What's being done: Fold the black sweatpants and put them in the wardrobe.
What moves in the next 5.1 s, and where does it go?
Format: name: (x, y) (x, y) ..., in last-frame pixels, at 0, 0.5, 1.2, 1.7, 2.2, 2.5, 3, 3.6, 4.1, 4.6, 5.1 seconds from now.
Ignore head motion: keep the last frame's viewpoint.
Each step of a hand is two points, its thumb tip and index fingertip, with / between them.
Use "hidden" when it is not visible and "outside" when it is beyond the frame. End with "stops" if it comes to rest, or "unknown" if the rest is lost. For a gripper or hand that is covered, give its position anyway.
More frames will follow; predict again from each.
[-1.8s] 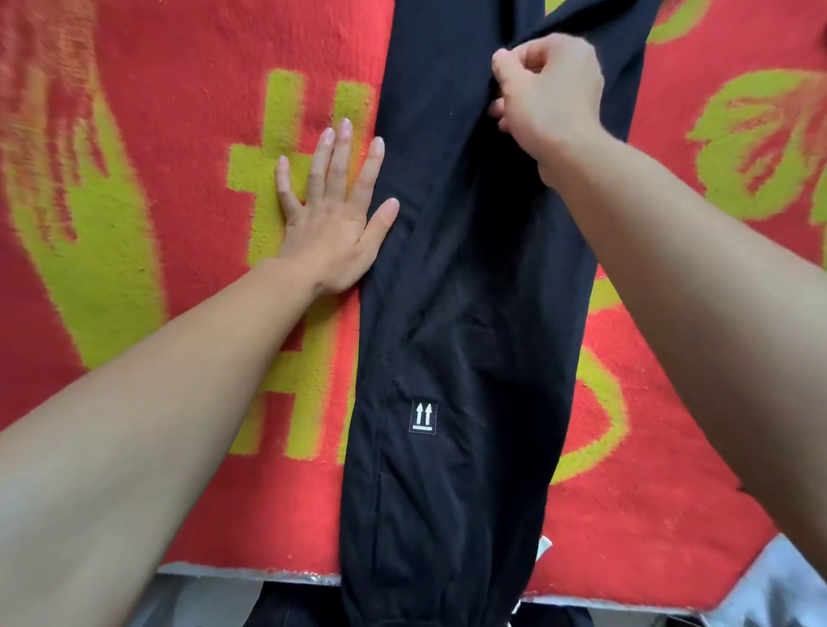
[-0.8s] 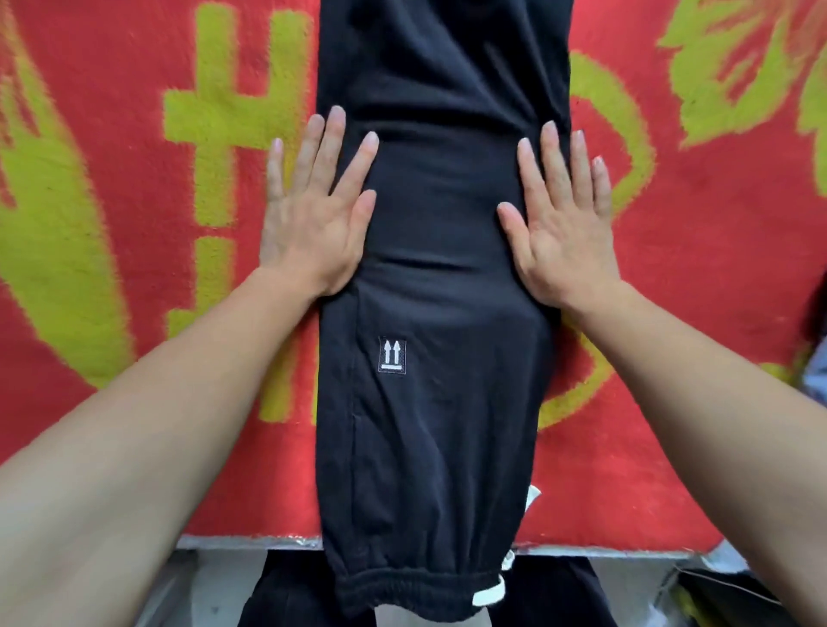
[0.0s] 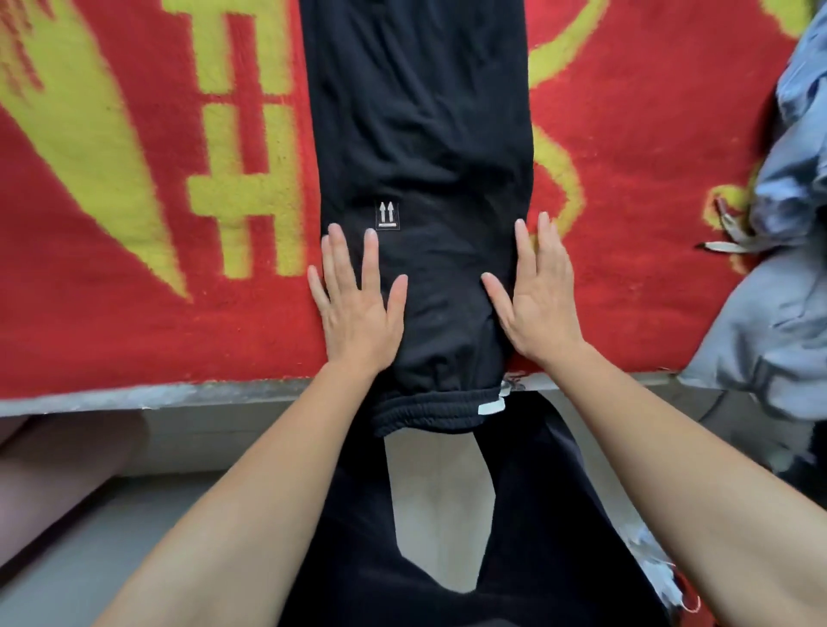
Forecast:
black sweatpants: (424, 129) (427, 177) (528, 244) (460, 61) (434, 93) (438, 107) (443, 61) (435, 83) (449, 224) (445, 187) (436, 147)
left hand: (400, 279)/(368, 236) (399, 389)/(363, 384) (441, 526)/(448, 522) (377, 218)/(383, 232) (388, 248)/(346, 251) (393, 215)/(333, 164) (417, 157)/(401, 110) (397, 213)/(369, 233) (419, 376)/(386, 378) (375, 254)/(341, 215) outside
right hand: (492, 274)/(525, 224) (468, 385)/(479, 384) (564, 504)/(535, 496) (548, 209)/(528, 239) (497, 244)/(529, 244) (508, 218)/(548, 176) (518, 149)/(530, 185) (494, 223)/(498, 244) (506, 377)/(514, 379) (537, 237)/(551, 206) outside

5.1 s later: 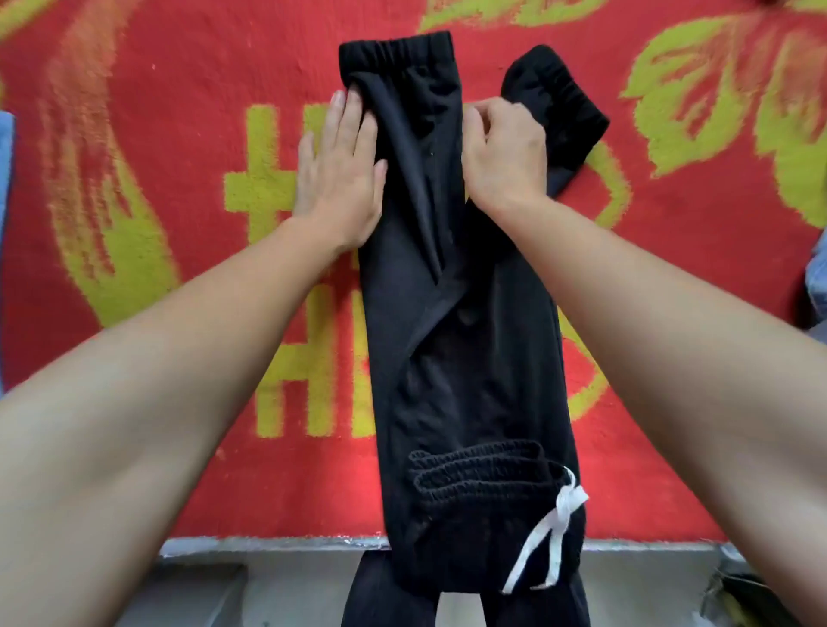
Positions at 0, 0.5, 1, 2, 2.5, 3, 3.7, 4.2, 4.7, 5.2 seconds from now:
black sweatpants: (465, 323) (461, 276) (464, 287) (450, 320) (450, 313) (451, 309) (470, 428) (472, 435) (467, 426) (472, 422)
left hand: (378, 163)/(361, 113) (367, 147)/(373, 87) (370, 140)/(373, 88) (354, 207)/(344, 202) (398, 68)/(378, 75) (399, 75)/(383, 64) (412, 404)/(408, 405) (450, 380)/(450, 395) (426, 433)/(412, 439) (391, 276)/(381, 294)
right hand: (474, 107)/(471, 116) (484, 57)/(500, 55) (529, 17)/(539, 53) (443, 49)/(450, 34) (446, 69)/(457, 74) (458, 67)/(457, 72) (537, 439)/(520, 406) (524, 418)/(517, 378) (508, 464)/(489, 435) (506, 250)/(525, 271)

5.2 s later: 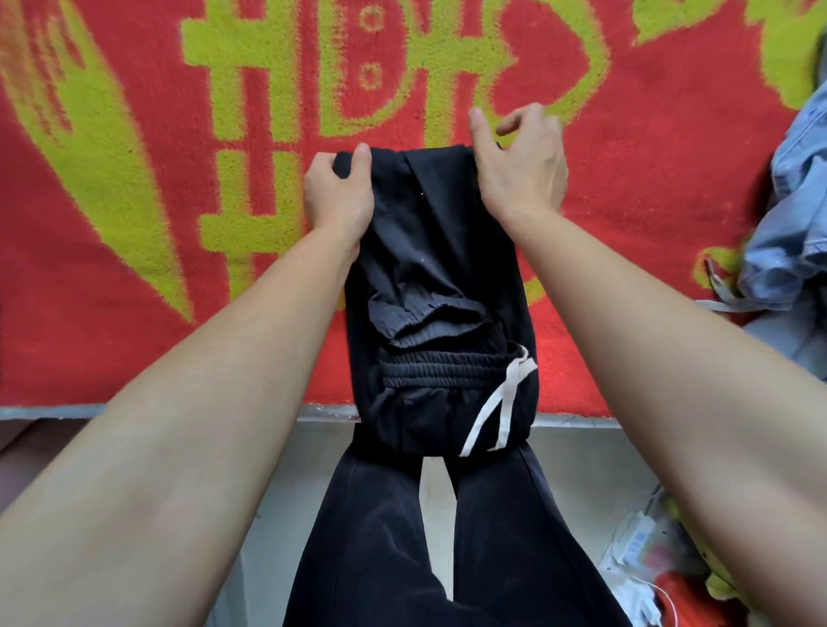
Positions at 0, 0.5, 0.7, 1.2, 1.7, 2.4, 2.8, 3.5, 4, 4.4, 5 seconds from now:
black sweatpants: (437, 297) (437, 295) (434, 296) (441, 232) (441, 321) (444, 366) (447, 349) (448, 341) (444, 338) (442, 345) (441, 336)
left hand: (359, 143)/(351, 169) (363, 138)/(345, 167) (403, 207)/(378, 189) (410, 95)/(391, 56) (364, 292)/(386, 250) (379, 406)/(385, 393) (416, 354)/(405, 294) (378, 291)/(364, 309) (357, 303)/(366, 339) (369, 349)/(363, 381) (376, 344)/(357, 356)
right hand: (475, 109)/(495, 141) (500, 123)/(513, 156) (438, 178)/(471, 197) (470, 70)/(494, 60) (535, 284)/(521, 252) (485, 424)/(476, 414) (497, 360)/(509, 342) (520, 279)/(509, 316) (556, 298)/(537, 330) (545, 385)/(542, 396) (517, 310)/(535, 323)

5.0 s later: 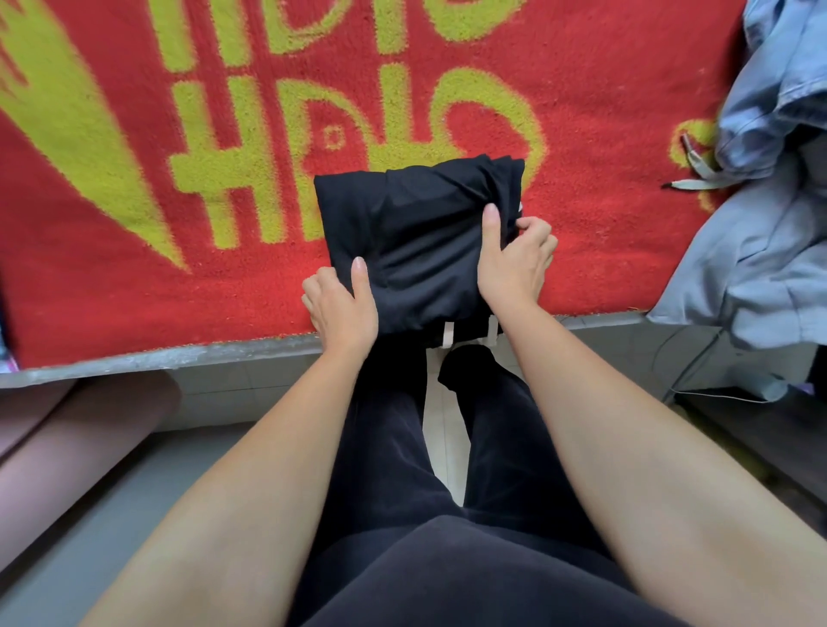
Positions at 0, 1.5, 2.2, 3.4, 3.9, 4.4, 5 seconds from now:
black sweatpants: (421, 248) (104, 156) outside hidden hidden hidden hidden

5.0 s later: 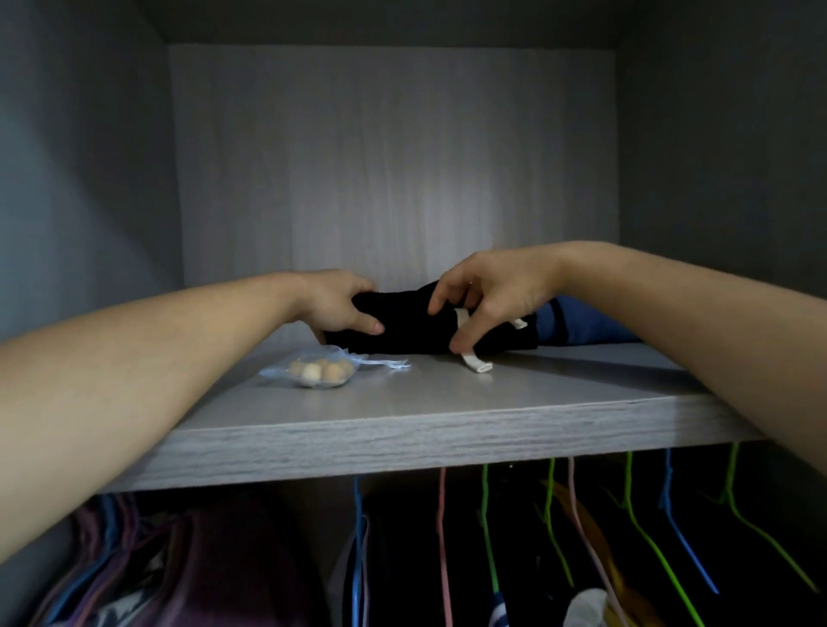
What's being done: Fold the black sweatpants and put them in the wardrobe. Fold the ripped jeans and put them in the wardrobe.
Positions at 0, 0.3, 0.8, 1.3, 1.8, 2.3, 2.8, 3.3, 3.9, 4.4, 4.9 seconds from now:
black sweatpants: (416, 321) (424, 312) (464, 299) (464, 299) (464, 299) hidden hidden hidden hidden hidden hidden
left hand: (382, 330)/(377, 316) (382, 304)/(376, 296) (338, 284)/(382, 254) (475, 234)/(466, 182) unknown
right hand: (451, 344)/(427, 312) (456, 321)/(447, 286) (511, 288)/(500, 285) (700, 286)/(705, 224) unknown

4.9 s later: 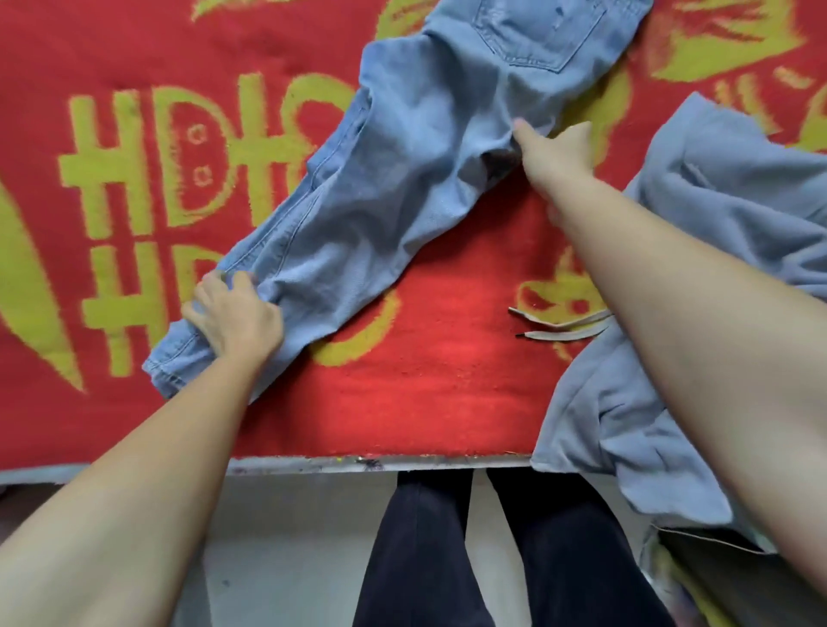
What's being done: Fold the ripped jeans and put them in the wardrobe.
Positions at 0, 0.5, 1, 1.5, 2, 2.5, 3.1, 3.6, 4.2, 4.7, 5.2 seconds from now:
light blue ripped jeans: (401, 175) (418, 206) (416, 202) (354, 221) (333, 242) (309, 191) hidden hidden (289, 274) outside hidden
left hand: (254, 307)/(250, 287) (414, 168)/(409, 124) (404, 180)/(407, 148) (466, 226)/(458, 239) (401, 280)/(402, 285) unknown
right hand: (517, 116)/(560, 136) (501, 253)/(498, 250) (513, 167)/(519, 158) (480, 300)/(470, 278) (524, 249)/(496, 185) unknown

